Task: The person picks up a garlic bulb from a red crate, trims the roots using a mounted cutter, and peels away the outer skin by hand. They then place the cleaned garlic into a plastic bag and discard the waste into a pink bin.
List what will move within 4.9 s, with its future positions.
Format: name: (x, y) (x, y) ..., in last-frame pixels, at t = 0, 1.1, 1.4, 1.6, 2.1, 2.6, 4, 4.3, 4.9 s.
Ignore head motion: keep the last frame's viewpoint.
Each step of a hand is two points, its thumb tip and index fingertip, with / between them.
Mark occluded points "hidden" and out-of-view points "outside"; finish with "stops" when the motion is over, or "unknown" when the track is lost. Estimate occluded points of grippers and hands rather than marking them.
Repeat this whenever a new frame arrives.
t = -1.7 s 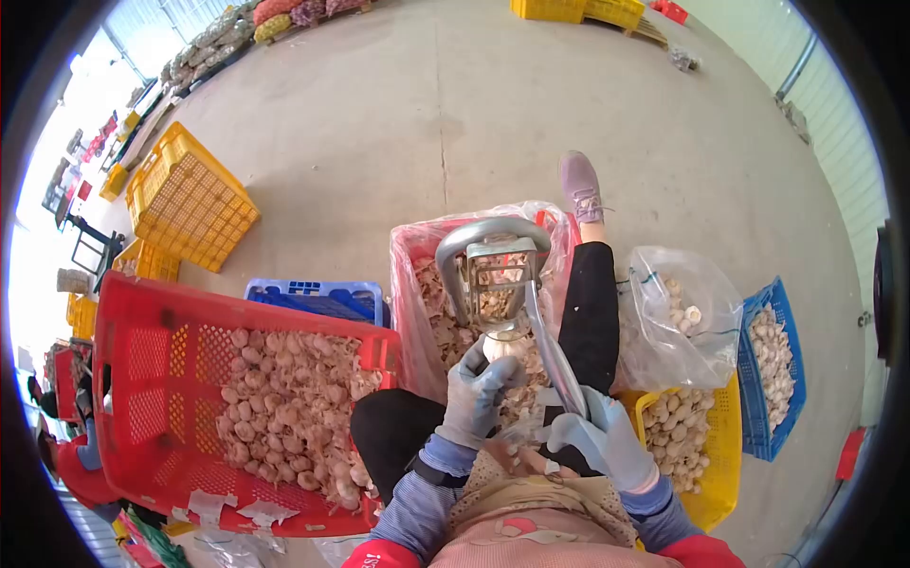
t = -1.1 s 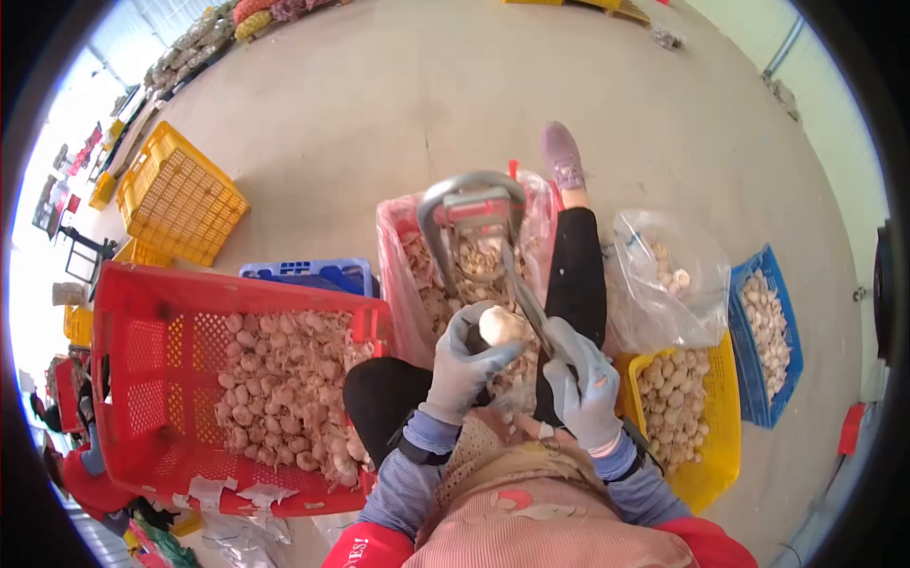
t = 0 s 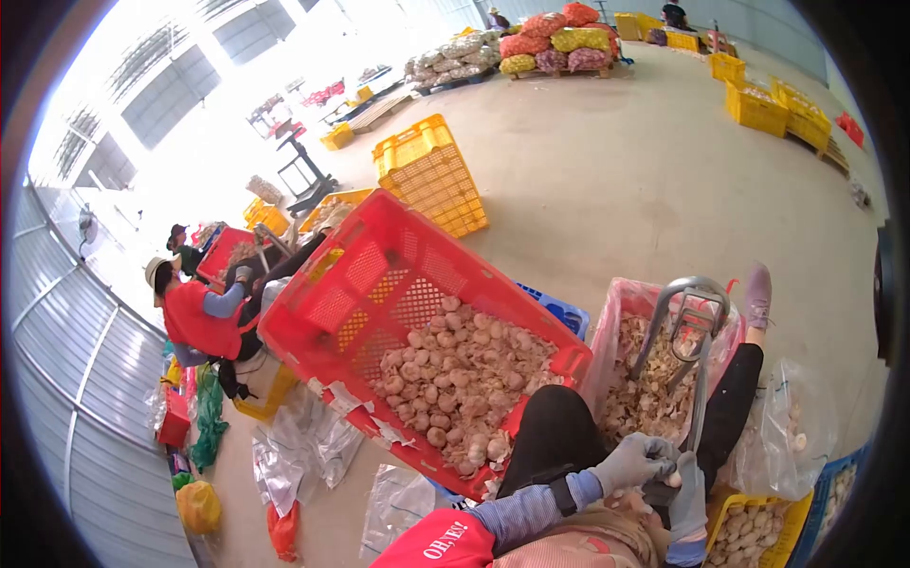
garlic bulb: hidden hidden (469, 370) (497, 362) (619, 410) (674, 378) (764, 502) hidden hidden
left hand: (672, 469)/(667, 466) (469, 386)/(452, 362) (476, 376)/(463, 361) (501, 369)/(500, 349) (615, 382)/(630, 395) (674, 388)/(671, 365) (505, 358)/(507, 347) (480, 400)/(477, 387) (566, 384)/(565, 346)
right hand: (692, 450)/(662, 453) (761, 462)/(771, 452) (773, 449)/(775, 439) (771, 416)/(775, 399) (694, 426)/(690, 418) (706, 427)/(697, 421) (773, 502)/(765, 499) (749, 498)/(753, 492) (675, 412)/(694, 397)

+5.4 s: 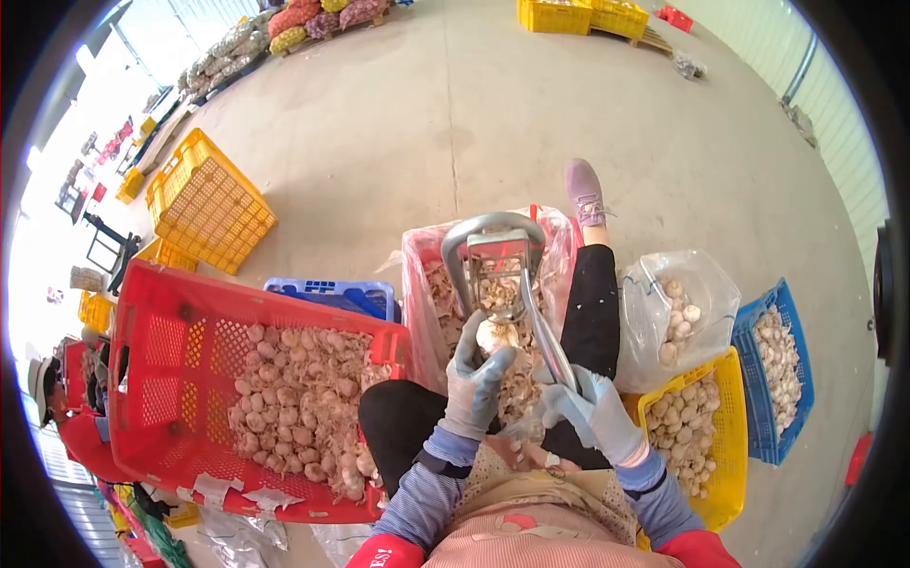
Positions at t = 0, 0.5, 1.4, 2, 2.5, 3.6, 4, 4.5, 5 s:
garlic bulb: (496, 337) (498, 330) (536, 405) (482, 399) (487, 344) (482, 384) (481, 369) (484, 343) (471, 363)
metal cutter lever: (545, 329) (540, 335) (545, 341) (545, 347) (557, 350) (554, 362) (564, 360) (555, 358) (531, 338)
left hand: (507, 354)/(485, 317) (502, 338)/(498, 319) (524, 442)/(526, 436) (486, 407)/(473, 369) (492, 352)/(490, 331) (491, 386)/(496, 376) (486, 379)/(488, 368) (495, 352)/(495, 340) (480, 372)/(472, 343)
right hand: (550, 390)/(542, 381) (542, 383)/(553, 374) (539, 396)/(529, 398) (580, 361)/(590, 342) (581, 383)/(553, 372) (586, 382)/(554, 372) (589, 375)/(557, 364) (583, 382)/(551, 375) (541, 380)/(558, 340)

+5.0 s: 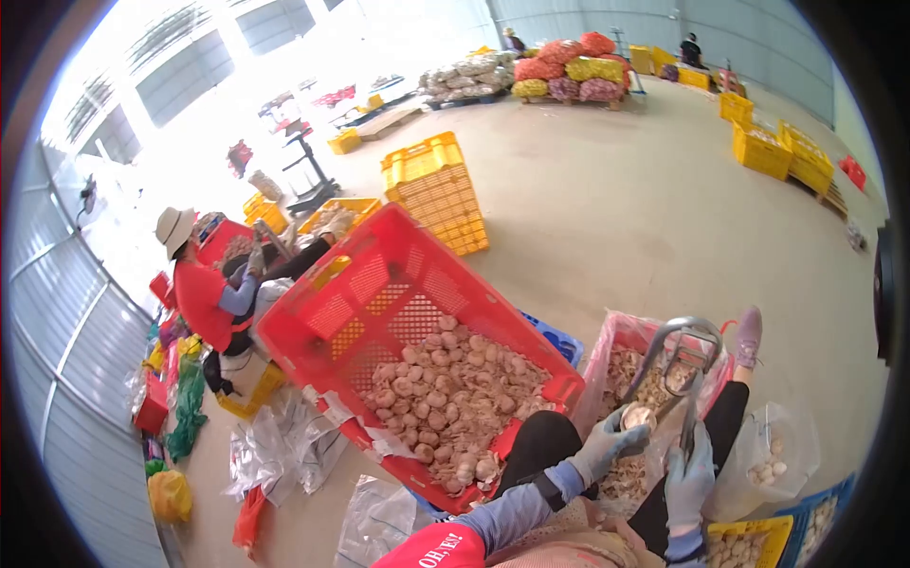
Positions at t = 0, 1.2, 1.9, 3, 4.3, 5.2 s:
garlic bulb: (638, 419) (643, 466) (637, 482) (635, 478) (630, 474) (642, 473)
metal cutter lever: (691, 412) (689, 430) stops
left hand: (644, 425)/(643, 407) (639, 452)/(641, 447) (632, 458)/(635, 460) (633, 470)/(634, 470) (633, 459)/(633, 463) (586, 391)/(586, 378)
right hand: (678, 449)/(703, 423) (652, 472)/(652, 455) (640, 483)/(639, 464) (625, 493)/(645, 463) (632, 474)/(632, 464) (638, 479)/(641, 464)

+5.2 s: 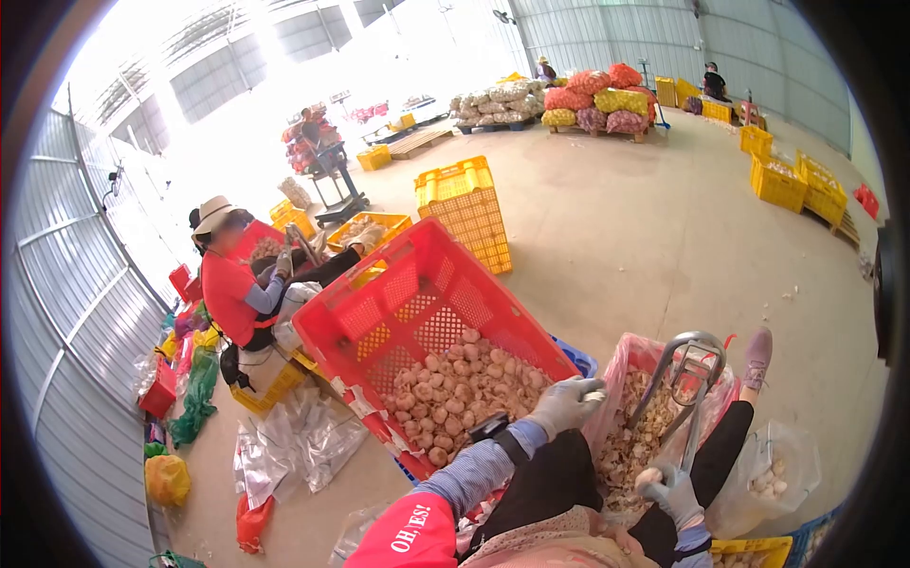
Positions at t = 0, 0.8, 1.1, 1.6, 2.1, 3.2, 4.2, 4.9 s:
garlic bulb: (648, 480) (631, 502) (633, 513) (636, 502) stops
left hand: (600, 396)/(600, 385) (580, 425)/(576, 423) (578, 421)/(575, 423) (588, 416)/(579, 418) (588, 414)/(577, 422) (586, 415)/(578, 421) (597, 427)/(591, 414) (597, 425)/(591, 410)
right hand: (644, 484)/(647, 472) (622, 508)/(629, 488) (622, 516)/(631, 497) (625, 504)/(636, 484) stops

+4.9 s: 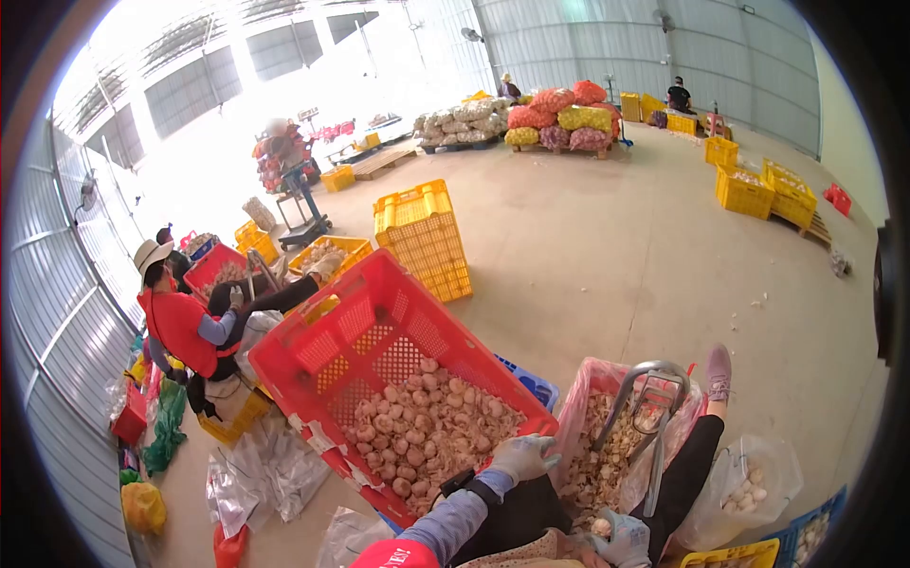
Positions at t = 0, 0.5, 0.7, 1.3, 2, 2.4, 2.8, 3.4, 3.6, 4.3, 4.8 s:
left hand: (557, 456)/(551, 441) (557, 456)/(552, 439) (557, 457)/(551, 440) (556, 457)/(551, 442) (557, 458)/(551, 441) (556, 458)/(551, 442) (556, 458)/(551, 441) (556, 457)/(551, 444) (556, 456)/(551, 444) (556, 456)/(548, 443) outside

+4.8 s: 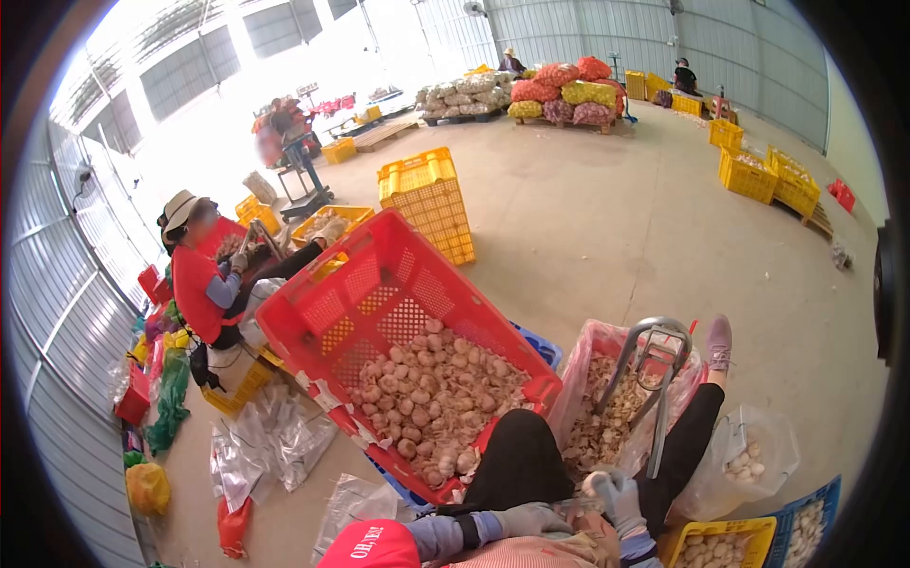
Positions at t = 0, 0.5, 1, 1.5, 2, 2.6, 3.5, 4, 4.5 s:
garlic bulb: (594, 484) (612, 486) (633, 488) (597, 496) (598, 486) (598, 481) (597, 473) (600, 478) (571, 458)

